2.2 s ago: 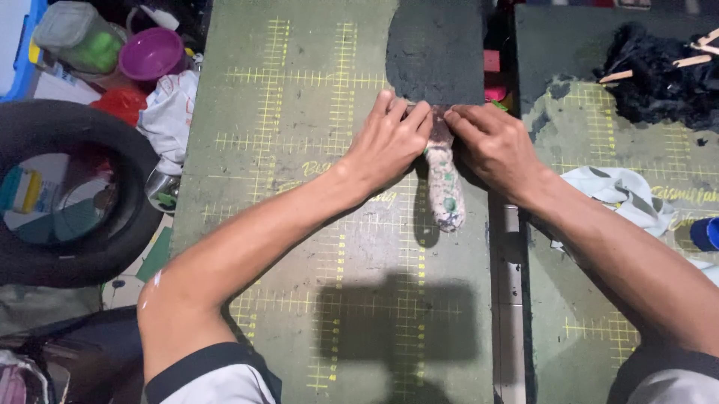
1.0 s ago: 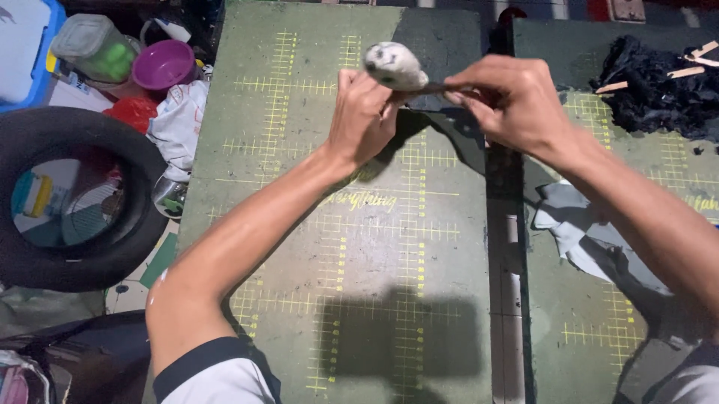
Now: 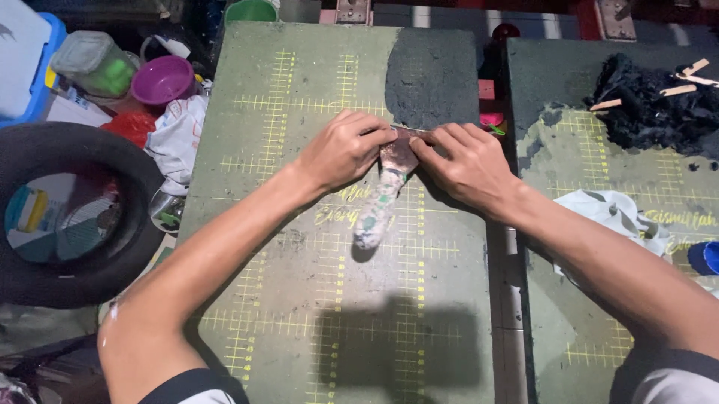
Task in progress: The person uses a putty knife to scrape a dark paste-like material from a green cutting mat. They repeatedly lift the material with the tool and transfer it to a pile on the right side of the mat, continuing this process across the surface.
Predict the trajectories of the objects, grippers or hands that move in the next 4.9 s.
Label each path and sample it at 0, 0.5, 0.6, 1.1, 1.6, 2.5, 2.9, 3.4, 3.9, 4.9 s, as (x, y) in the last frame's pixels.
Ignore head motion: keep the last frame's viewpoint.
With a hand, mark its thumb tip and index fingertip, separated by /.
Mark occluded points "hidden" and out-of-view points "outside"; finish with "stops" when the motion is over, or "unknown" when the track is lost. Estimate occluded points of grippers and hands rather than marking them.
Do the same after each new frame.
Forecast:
putty knife with paint-speckled handle: (389, 185) (382, 176) (379, 172) (381, 174) (380, 168) (380, 165) (384, 166) (383, 161) (378, 158) (370, 160)
left hand: (381, 142)/(393, 140) (386, 131)/(393, 136) (383, 129)/(391, 134) (385, 133)/(391, 137) (390, 133)/(391, 134) (387, 128)/(390, 130) (387, 132)/(390, 134) (392, 133)/(389, 134) (390, 126)/(391, 126) (387, 128)/(385, 129)
right hand: (420, 152)/(416, 144) (418, 151)/(416, 145) (416, 149)/(417, 144) (418, 149)/(418, 146) (421, 151)/(419, 145) (417, 142)/(417, 140) (419, 144)/(418, 142) (419, 142)/(415, 137) (415, 137)/(414, 134) (420, 142)/(410, 140)

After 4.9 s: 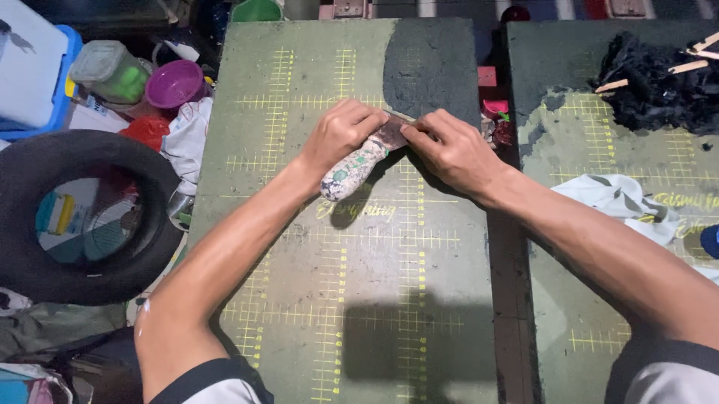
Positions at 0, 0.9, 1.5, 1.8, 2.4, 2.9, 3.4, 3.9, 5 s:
putty knife with paint-speckled handle: (367, 154) (354, 144) (354, 141) (354, 144) (353, 141) (359, 142) (363, 145) (365, 125) (584, 54)
left hand: (383, 121)/(381, 123) (383, 126)/(375, 118) (384, 120)/(376, 117) (385, 121)/(376, 119) (386, 118)/(377, 115) (386, 120)/(381, 110) (389, 126)/(382, 118) (381, 123)/(381, 117) (349, 163)/(360, 155)
right hand: (415, 135)/(405, 132) (414, 131)/(411, 130) (413, 132)/(411, 133) (413, 129)/(411, 132) (419, 127)/(411, 125) (419, 128)/(418, 119) (424, 126)/(422, 130) (426, 125)/(422, 128) (532, 78)/(519, 74)

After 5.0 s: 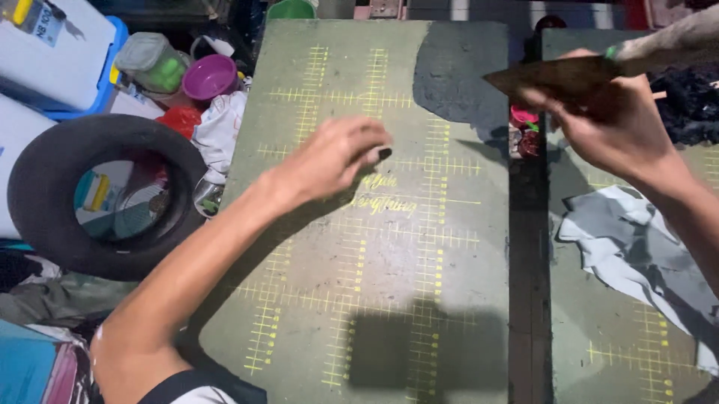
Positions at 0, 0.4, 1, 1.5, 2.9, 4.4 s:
putty knife with paint-speckled handle: (624, 58) (484, 77) (488, 77) (486, 77) (391, 99) (385, 104)
left hand: (376, 155)/(388, 148) (381, 193)/(397, 169) (375, 180)/(380, 178) (386, 172)/(381, 174) (353, 190)/(356, 178) (353, 190)/(360, 178)
right hand: (567, 81)/(554, 76) (442, 135)/(456, 136) (455, 125)/(469, 112) (463, 130)/(476, 115) (379, 164)/(396, 128) (378, 165)/(391, 133)

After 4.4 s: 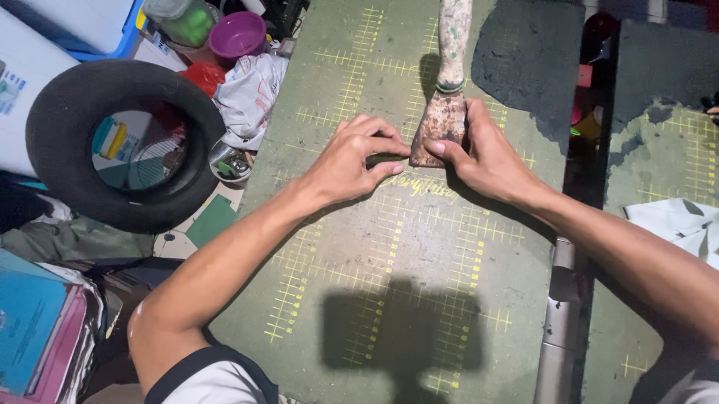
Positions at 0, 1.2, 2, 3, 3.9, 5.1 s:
putty knife with paint-speckled handle: (451, 79) (451, 80) (447, 83) (446, 85) (508, 55) (557, 156)
left hand: (398, 168)/(407, 156) (398, 169)/(407, 158) (399, 169)/(406, 160) (399, 170)/(406, 162) (414, 174)/(411, 174) (384, 154)/(381, 162)
right hand: (432, 144)/(449, 112) (432, 147)/(450, 117) (431, 149)/(446, 120) (431, 151)/(448, 120) (467, 117)/(483, 100) (486, 164)/(465, 137)

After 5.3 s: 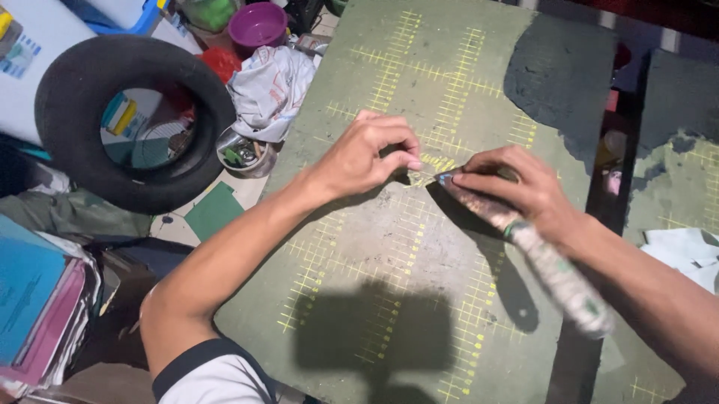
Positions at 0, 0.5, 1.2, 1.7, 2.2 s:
putty knife with paint-speckled handle: (522, 236) (477, 261) (456, 255) (463, 256) (465, 255)
left hand: (420, 165)/(414, 163) (413, 139)/(401, 146) (402, 175)/(399, 168) (405, 157)/(398, 155) (402, 147)/(401, 139)
right hand: (473, 195)/(461, 180) (437, 226)/(419, 210) (422, 223)/(400, 214) (426, 223)/(403, 213) (428, 221)/(399, 208)

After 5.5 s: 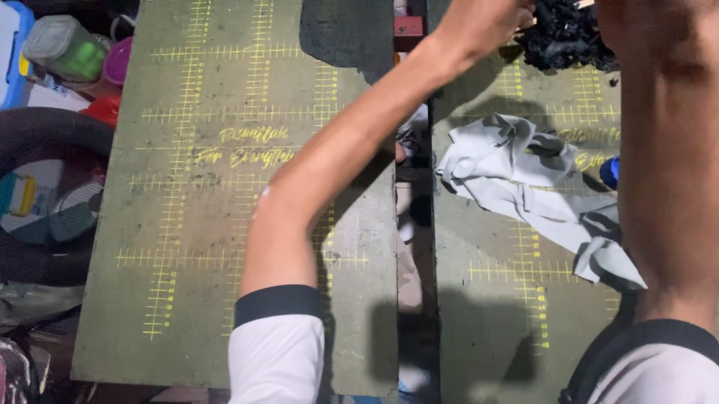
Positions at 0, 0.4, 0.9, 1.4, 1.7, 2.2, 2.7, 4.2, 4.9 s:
putty knife with paint-speckled handle: hidden outside (561, 8) (536, 29) (428, 144) (380, 145) (352, 132) (321, 125) (325, 124)
left hand: (535, 14)/(525, 24) (402, 60)/(437, 48) (440, 90)/(459, 71) (374, 64)/(380, 51) (359, 91)/(358, 77) (340, 79)/(346, 66) (328, 91)/(325, 64) (309, 83)/(317, 77) (307, 83)/(316, 76)
right hand: outside (509, 7)/(513, 8) (494, 28)/(539, 73) (455, 43)/(457, 46) (412, 133)/(384, 99) (389, 111)/(365, 93) (348, 98)/(332, 76) (343, 91)/(338, 80) (341, 87)/(336, 78)

